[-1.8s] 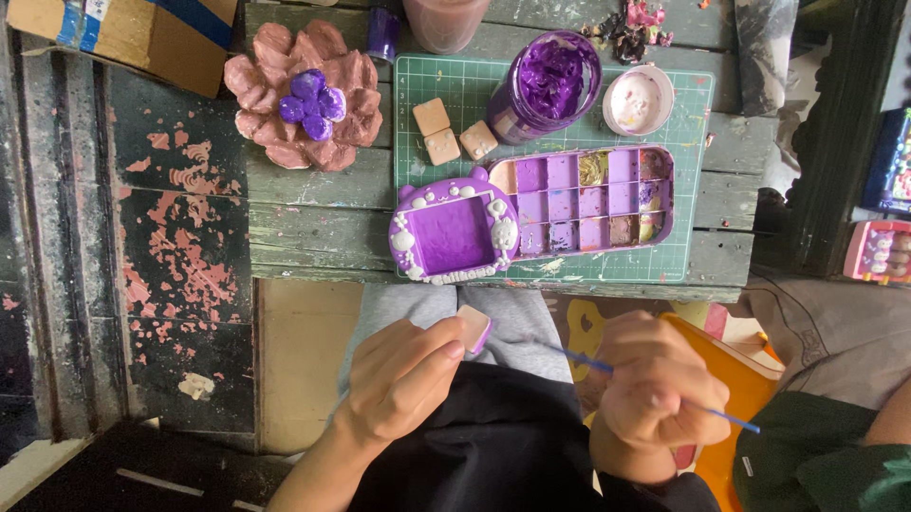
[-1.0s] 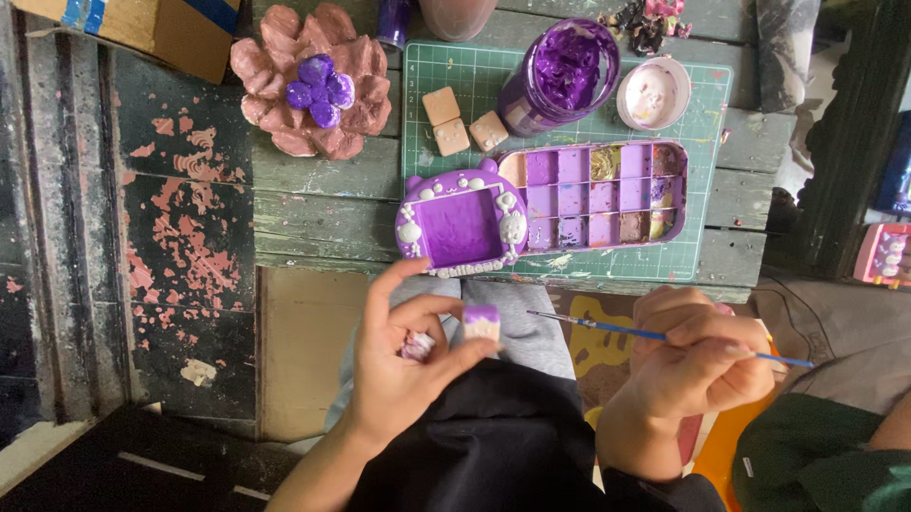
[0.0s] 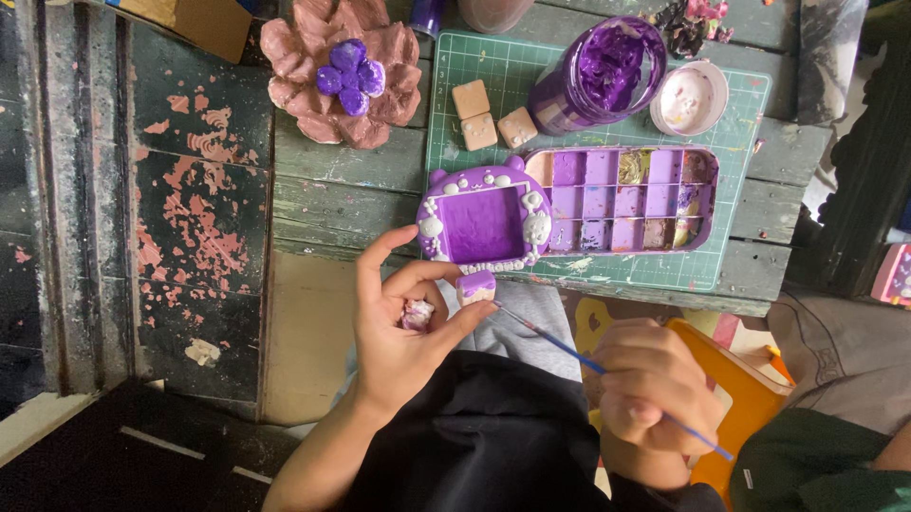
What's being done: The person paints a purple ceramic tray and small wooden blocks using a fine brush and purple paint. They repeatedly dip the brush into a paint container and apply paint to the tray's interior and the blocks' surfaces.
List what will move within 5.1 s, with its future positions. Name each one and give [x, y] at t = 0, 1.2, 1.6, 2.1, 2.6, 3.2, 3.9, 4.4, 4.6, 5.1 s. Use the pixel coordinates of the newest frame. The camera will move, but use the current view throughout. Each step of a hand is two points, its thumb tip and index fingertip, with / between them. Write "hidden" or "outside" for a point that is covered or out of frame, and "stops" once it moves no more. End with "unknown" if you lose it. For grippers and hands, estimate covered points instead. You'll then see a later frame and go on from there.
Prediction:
small block partly painted purple: [475, 289] [477, 294] [479, 293] [465, 300] [455, 308] [465, 315] [480, 300] [477, 293] stops
fine blue paintbrush: [615, 380] [599, 376] [626, 383] [660, 230] [645, 218] [663, 201] [619, 184] [610, 186] [616, 176] [625, 183]
crumpled paint-stained tissue: [417, 314] [416, 320] [418, 319] [402, 319] [399, 320] [405, 326] [417, 315] [417, 310] stops
left hand: [484, 311]/[415, 230] [486, 316]/[409, 236] [485, 314]/[411, 235] [465, 318]/[418, 250] [454, 329]/[424, 270] [464, 334]/[430, 266] [476, 321]/[435, 261] [472, 310]/[432, 255] stops
right hand: [643, 411]/[613, 369] [596, 391]/[585, 361] [650, 406]/[618, 375] [682, 224]/[668, 221] [654, 207]/[644, 208] [663, 175]/[647, 187] [593, 170]/[622, 175] [589, 174]/[616, 176] [593, 161]/[618, 165] [604, 165]/[629, 176]

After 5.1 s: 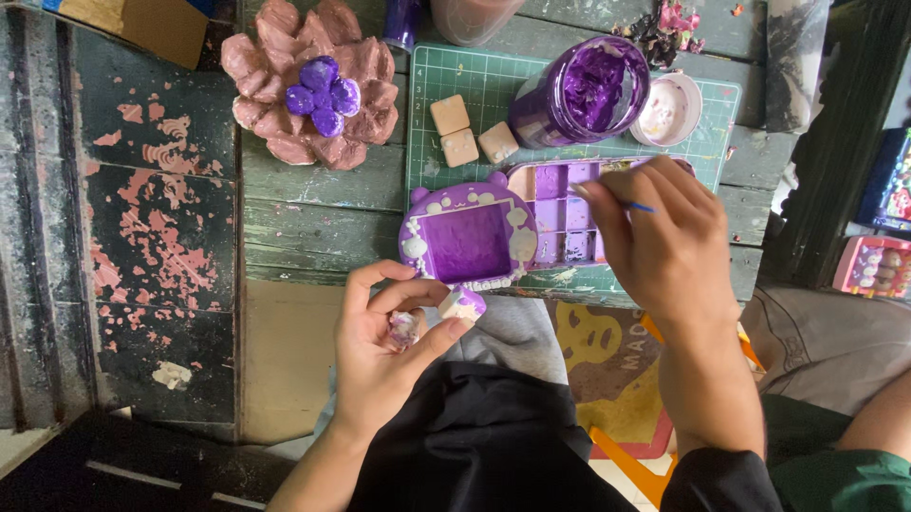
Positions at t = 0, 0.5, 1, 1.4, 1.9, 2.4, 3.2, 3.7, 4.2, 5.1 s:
small block partly painted purple: [463, 306] [479, 327] [488, 342] [487, 339] [489, 339] [489, 342] [490, 342] [495, 350] stops
fine blue paintbrush: [609, 199] [676, 385] [655, 369] [657, 364] [656, 364] [651, 358] [662, 371] [657, 384] [645, 374] [653, 353]
crumpled paint-stained tissue: [403, 329] [414, 341] [417, 356] [417, 352] [416, 355] [418, 356] [417, 353] [423, 351] stops
left hand: [458, 325]/[414, 271] [468, 347]/[444, 306] [478, 360]/[464, 335] [477, 360]/[462, 335] [477, 360]/[465, 335] [477, 364]/[468, 340] [477, 361]/[471, 338] [482, 360]/[483, 337] stops
right hand: [588, 182]/[613, 192] [756, 427]/[696, 378] [724, 402]/[659, 358] [742, 392]/[678, 352] [726, 392]/[665, 354] [714, 379]/[652, 346] [744, 412]/[698, 368] [710, 417]/[644, 372] [677, 401]/[625, 359] [704, 375]/[654, 341]

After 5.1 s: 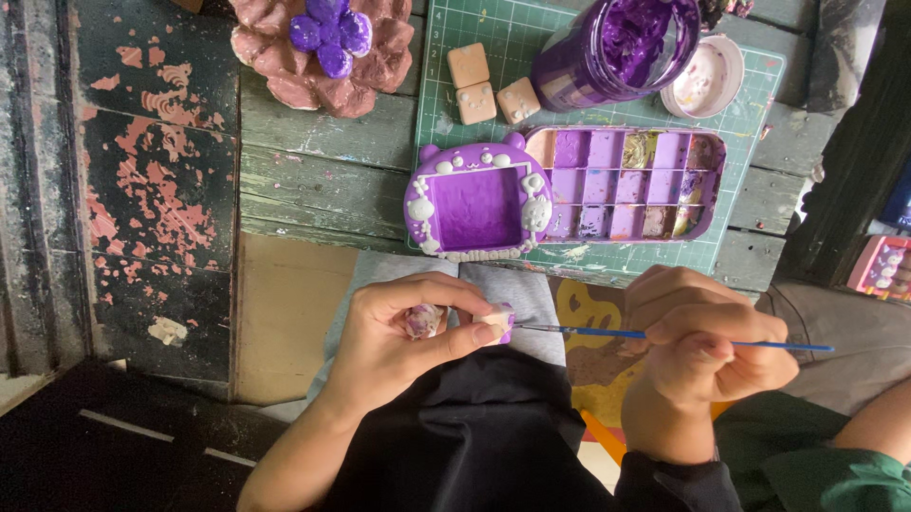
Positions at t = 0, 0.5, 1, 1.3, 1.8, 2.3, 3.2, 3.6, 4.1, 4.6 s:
fine blue paintbrush: [669, 336] [661, 338] [672, 348] [676, 346] [677, 363] [660, 354] [655, 347] [700, 370] [621, 423] [623, 426]
right hand: [726, 362]/[669, 324] [706, 363]/[651, 326] [729, 373]/[666, 334] [736, 375]/[672, 332] [741, 400]/[679, 352] [683, 370]/[641, 334] [673, 361]/[633, 332] [751, 413]/[729, 376] [660, 506]/[614, 428] [654, 484]/[611, 413]

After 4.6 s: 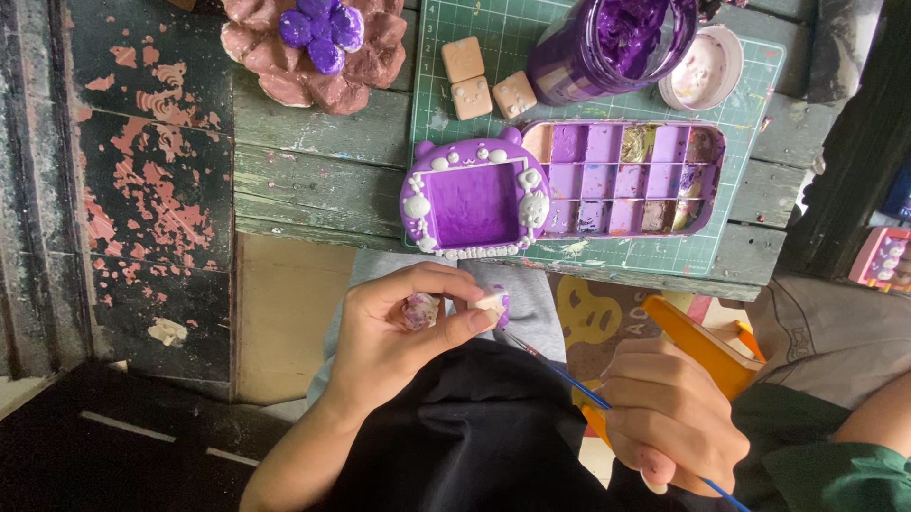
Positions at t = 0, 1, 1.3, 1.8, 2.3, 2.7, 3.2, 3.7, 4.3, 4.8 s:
small block partly painted purple: [492, 307] [492, 308] [491, 307] [489, 306] [489, 304] [490, 308] [496, 316] [497, 316] [469, 276] [453, 257]
fine blue paintbrush: [623, 420] [625, 420] [624, 417] [616, 421] [634, 429] [646, 436] [669, 430] [618, 418] outside outside
crumpled paint-stained tissue: [419, 310] [420, 311] [422, 306] [422, 306] [427, 303] [430, 307] [429, 319] [431, 317] [406, 281] [389, 260]
left hand: [480, 322]/[479, 299] [479, 322]/[479, 300] [480, 317]/[479, 295] [475, 315]/[473, 290] [474, 310]/[469, 285] [474, 314]/[470, 293] [483, 331]/[481, 307] [487, 329]/[483, 302] [455, 285]/[456, 261] [439, 264]/[440, 242]
right hand: [655, 477]/[611, 407] [658, 477]/[612, 408] [649, 478]/[614, 405] [637, 476]/[611, 407] [663, 481]/[618, 409] [662, 487]/[630, 417] [717, 492]/[648, 412] [645, 492]/[613, 406] outside outside

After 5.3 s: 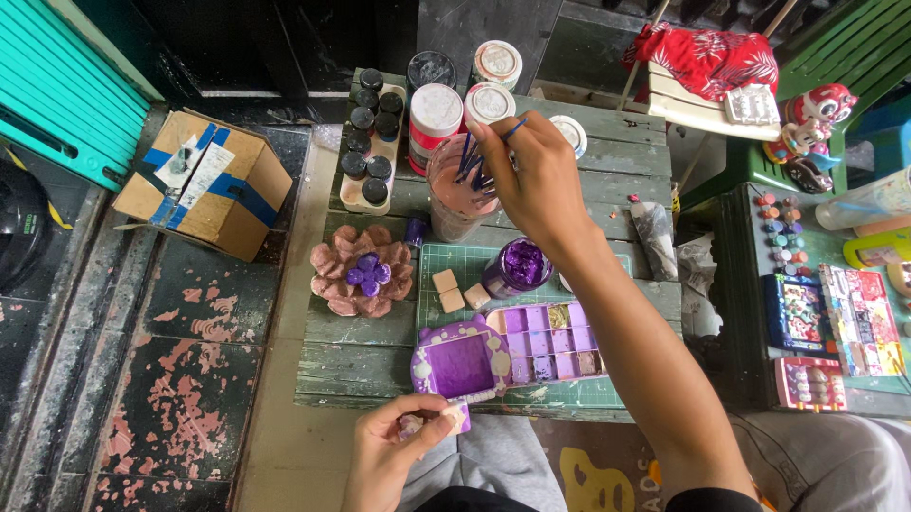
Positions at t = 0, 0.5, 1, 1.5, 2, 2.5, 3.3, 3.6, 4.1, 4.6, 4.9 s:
small block partly painted purple: [455, 418] [440, 438] [458, 451] [453, 457] [462, 459] [464, 462] [482, 471] [482, 472] [481, 469] [484, 472] [490, 490]
fine blue paintbrush: [494, 146] [723, 313] [559, 351] [565, 340] [566, 341] [563, 340] outside outside outside [623, 511] [609, 458]
crumpled paint-stained tissue: [410, 424] [394, 445] [413, 458] [406, 465] [416, 465] [419, 467] [430, 483] [429, 485] [429, 484] [436, 485] [435, 491]
left hand: [446, 423]/[444, 407] [428, 446]/[425, 426] [448, 463]/[445, 441] [442, 470]/[441, 448] [451, 471]/[449, 450] [453, 472]/[451, 451] [472, 486]/[469, 464] [473, 488]/[469, 465] [473, 489]/[470, 466] [475, 490]/[474, 468] [483, 506]/[479, 475]
right hand: [479, 132]/[485, 136] [785, 297]/[728, 302] [546, 345]/[554, 343] [557, 332]/[571, 341] [558, 325]/[565, 334] [556, 325]/[562, 332] outside outside outside outside/[640, 511] [647, 446]/[618, 458]

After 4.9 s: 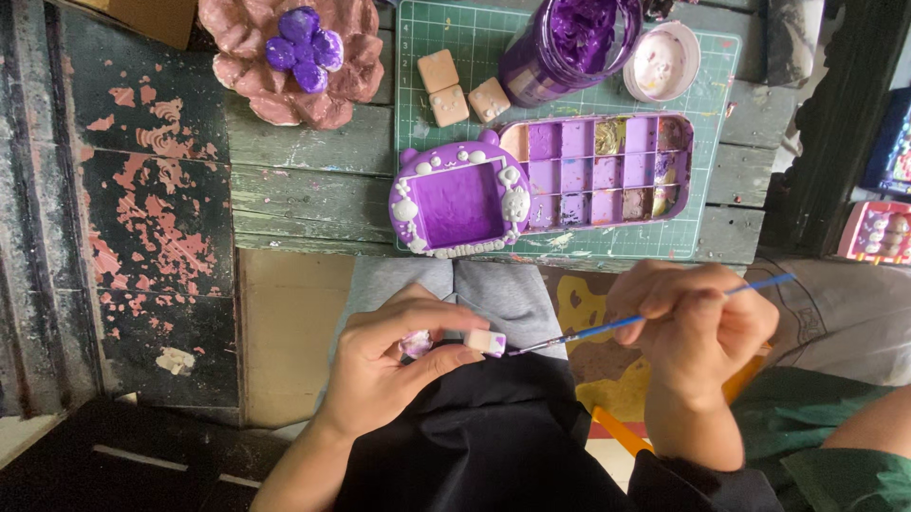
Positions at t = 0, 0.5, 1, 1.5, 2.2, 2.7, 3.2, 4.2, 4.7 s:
small block partly painted purple: [485, 343] [500, 363] [502, 371] [504, 378] stops
fine blue paintbrush: [649, 314] [642, 305] [632, 303] [625, 314] [629, 302] [618, 307] [619, 293] [604, 301] [673, 364]
crumpled paint-stained tissue: [416, 343] [425, 361] hidden hidden hidden hidden hidden hidden hidden
left hand: [475, 359]/[472, 327] [486, 379]/[492, 351] [486, 386]/[495, 357] [487, 385]/[497, 357] [489, 388]/[499, 363] [491, 388]/[501, 367] [490, 390]/[501, 368] [488, 394]/[499, 371] [488, 394]/[493, 375]
right hand: [716, 308]/[659, 314] [684, 279]/[650, 297] [654, 281]/[627, 295] [641, 290]/[626, 304] [641, 276]/[625, 294] [625, 288]/[612, 297] [621, 263]/[610, 286] [604, 270]/[598, 294] [703, 372]/[649, 347]

